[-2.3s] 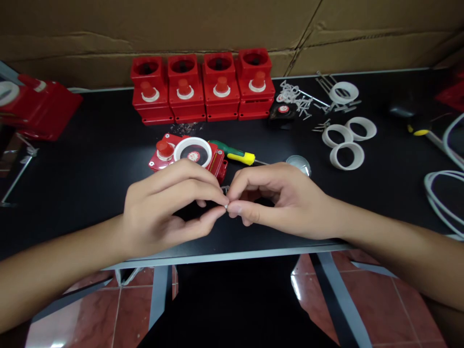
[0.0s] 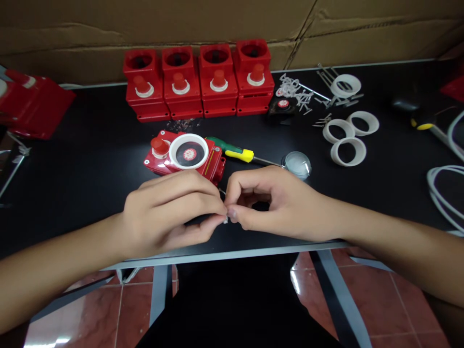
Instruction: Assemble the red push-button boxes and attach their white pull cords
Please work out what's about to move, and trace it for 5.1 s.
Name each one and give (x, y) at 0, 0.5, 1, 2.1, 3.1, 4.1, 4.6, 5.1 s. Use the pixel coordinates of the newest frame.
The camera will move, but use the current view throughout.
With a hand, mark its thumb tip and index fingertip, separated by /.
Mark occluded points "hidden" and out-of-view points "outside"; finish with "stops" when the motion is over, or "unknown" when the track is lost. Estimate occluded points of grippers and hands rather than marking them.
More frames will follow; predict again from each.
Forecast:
green and yellow screwdriver: (243, 155) (243, 155) (243, 155) (243, 155) (243, 155) (343, 122) hidden hidden
white pull cord: (225, 217) (226, 217) (224, 212) hidden (224, 211) (216, 186) (213, 188) (214, 189)
left hand: (220, 212)/(224, 220) (222, 212)/(223, 220) (220, 213)/(226, 215) (220, 218)/(226, 226) (220, 219)/(224, 226) (214, 196)/(187, 205) (208, 194)/(183, 203) (209, 196)/(180, 200)
right hand: (216, 229)/(235, 220) (224, 229)/(232, 225) (227, 221)/(239, 222) (229, 227)/(239, 228) (229, 203)/(243, 211) (318, 122)/(324, 119) unknown

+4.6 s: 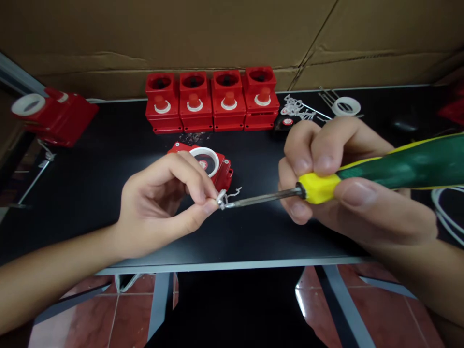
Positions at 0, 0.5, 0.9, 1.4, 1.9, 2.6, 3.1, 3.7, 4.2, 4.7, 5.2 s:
red push-button box with white ring: (203, 165) (203, 165) (203, 165) (203, 165) (203, 165) (203, 165) (203, 165) (194, 158) (198, 157) stops
green and yellow screwdriver: hidden hidden (336, 190) (327, 175) (322, 168) (286, 152) (284, 166) (323, 147) (313, 153) (304, 158) (303, 160)
white pull cord: (226, 198) (226, 199) (226, 199) (221, 198) (220, 197) (218, 191) (218, 190) (238, 173) (236, 176) stops
left hand: (220, 203)/(199, 210) (221, 205)/(196, 208) (217, 206)/(199, 206) (214, 192)/(192, 194) (215, 189)/(191, 191) (213, 177)/(189, 176) (213, 183)/(204, 154) (195, 192)/(190, 142) (196, 201)/(187, 139) (212, 192)/(187, 142) (212, 186)/(187, 142)

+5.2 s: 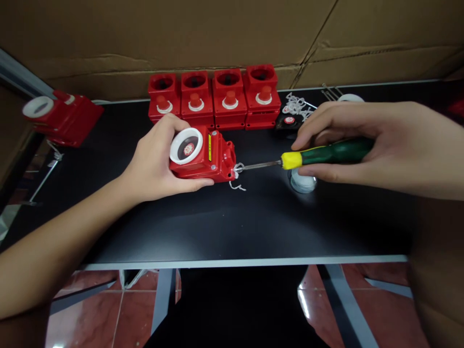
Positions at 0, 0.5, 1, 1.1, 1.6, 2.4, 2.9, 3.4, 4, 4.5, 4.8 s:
green and yellow screwdriver: (303, 159) (301, 159) (299, 164) (299, 164) (296, 164) (295, 167) (297, 170) (296, 172) (292, 174) stops
left hand: (213, 185)/(189, 142) (211, 182)/(188, 144) (211, 184)/(190, 143) (212, 186)/(189, 143) (211, 183)/(190, 142) (211, 186)/(193, 145) (211, 187)/(194, 146) (212, 183)/(196, 144) (211, 181)/(196, 145) (213, 181)/(199, 147) (214, 184)/(199, 147)
right hand: (294, 173)/(294, 157) (290, 174)/(299, 155) (285, 180)/(285, 163) (287, 179)/(288, 163) (287, 165)/(288, 163) (283, 169)/(284, 165) (281, 183)/(285, 169) (278, 187)/(280, 169) (281, 177)/(275, 173) (282, 185)/(284, 175) (281, 182)/(272, 183)

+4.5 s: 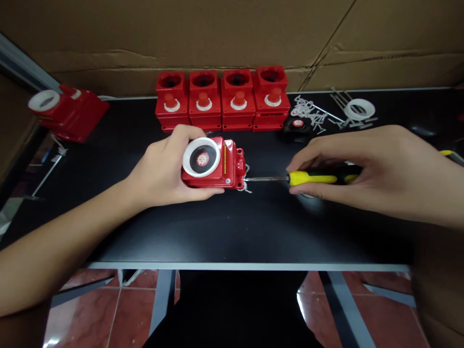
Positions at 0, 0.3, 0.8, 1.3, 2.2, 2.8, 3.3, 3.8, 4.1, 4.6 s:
red push-button box with white ring: (210, 163) (211, 165) (210, 165) (210, 165) (211, 166) (210, 164) (212, 169) (213, 168) (200, 155) (183, 152)
green and yellow screwdriver: (305, 178) (302, 178) (304, 179) (302, 180) (302, 183) (299, 179) (300, 183) (298, 182) (311, 168) (289, 168)
white pull cord: (245, 182) (245, 182) (245, 182) (245, 182) (245, 183) (243, 182) (245, 184) (245, 184) (239, 175) (227, 174)
left hand: (219, 182)/(206, 146) (220, 185)/(206, 147) (217, 184)/(206, 147) (217, 185)/(207, 147) (217, 185)/(206, 148) (220, 185)/(206, 146) (226, 190)/(212, 148) (227, 189)/(209, 148) (212, 170)/(197, 137) (205, 178)/(215, 151)
right hand: (291, 189)/(293, 178) (291, 185)/(280, 186) (290, 190)/(295, 180) (280, 193)/(283, 179) (279, 198)/(275, 179) (283, 185)/(271, 179) (276, 194)/(276, 182) (279, 189)/(272, 188) (288, 175)/(286, 175) (275, 166)/(263, 153)

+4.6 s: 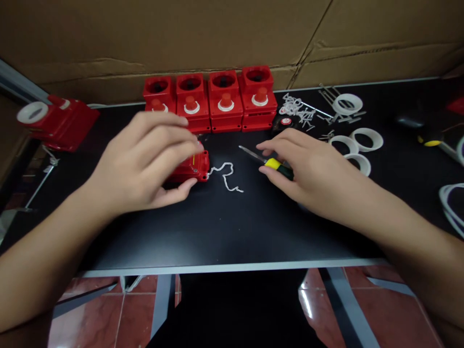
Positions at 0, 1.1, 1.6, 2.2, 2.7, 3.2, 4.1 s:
green and yellow screwdriver: (277, 167) (269, 182) stops
white pull cord: (227, 176) (227, 176) (227, 176) (227, 176) (227, 176) (227, 176) (220, 183)
thin metal rod: (316, 110) (316, 110) (316, 110) (316, 110) (316, 110) (316, 110) (303, 100)
left hand: (195, 181)/(203, 154) (206, 204)/(228, 207) (223, 201)/(223, 201) (216, 201)/(219, 204) (215, 201)/(221, 205) (209, 200)/(227, 201) (215, 192)/(214, 187)
right hand: (265, 166)/(253, 154) (325, 101)/(315, 108) (353, 100)/(347, 105) (372, 112)/(366, 115) (346, 128)/(350, 127) (354, 129)/(359, 125) (307, 111)/(348, 104)

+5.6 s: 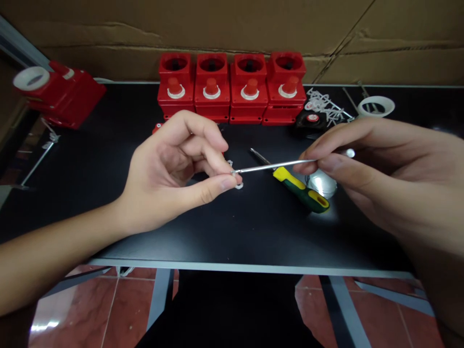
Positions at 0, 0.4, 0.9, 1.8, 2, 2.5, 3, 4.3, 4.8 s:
white pull cord: (236, 178) (236, 178) (235, 176) (234, 178) (234, 179) (236, 191) (236, 195) (234, 174) hidden
thin metal rod: (293, 163) (291, 165) (291, 163) (291, 170) (290, 171) (291, 178) (291, 182) (292, 172) (299, 182)
left hand: (236, 187)/(225, 160) (233, 185)/(227, 159) (230, 183)/(230, 154) (241, 183)/(248, 159) (241, 187)/(254, 166) (244, 197)/(257, 189) (239, 208)/(236, 200) (235, 207)/(236, 217) (245, 191)/(226, 185)
right hand: (305, 160)/(306, 163) (304, 165)/(308, 170) (310, 164)/(304, 176) (317, 177)/(294, 182) (318, 179)/(293, 188) (319, 186)/(293, 199) (315, 179)/(292, 198) (296, 175)/(305, 188) (300, 189)/(314, 214)

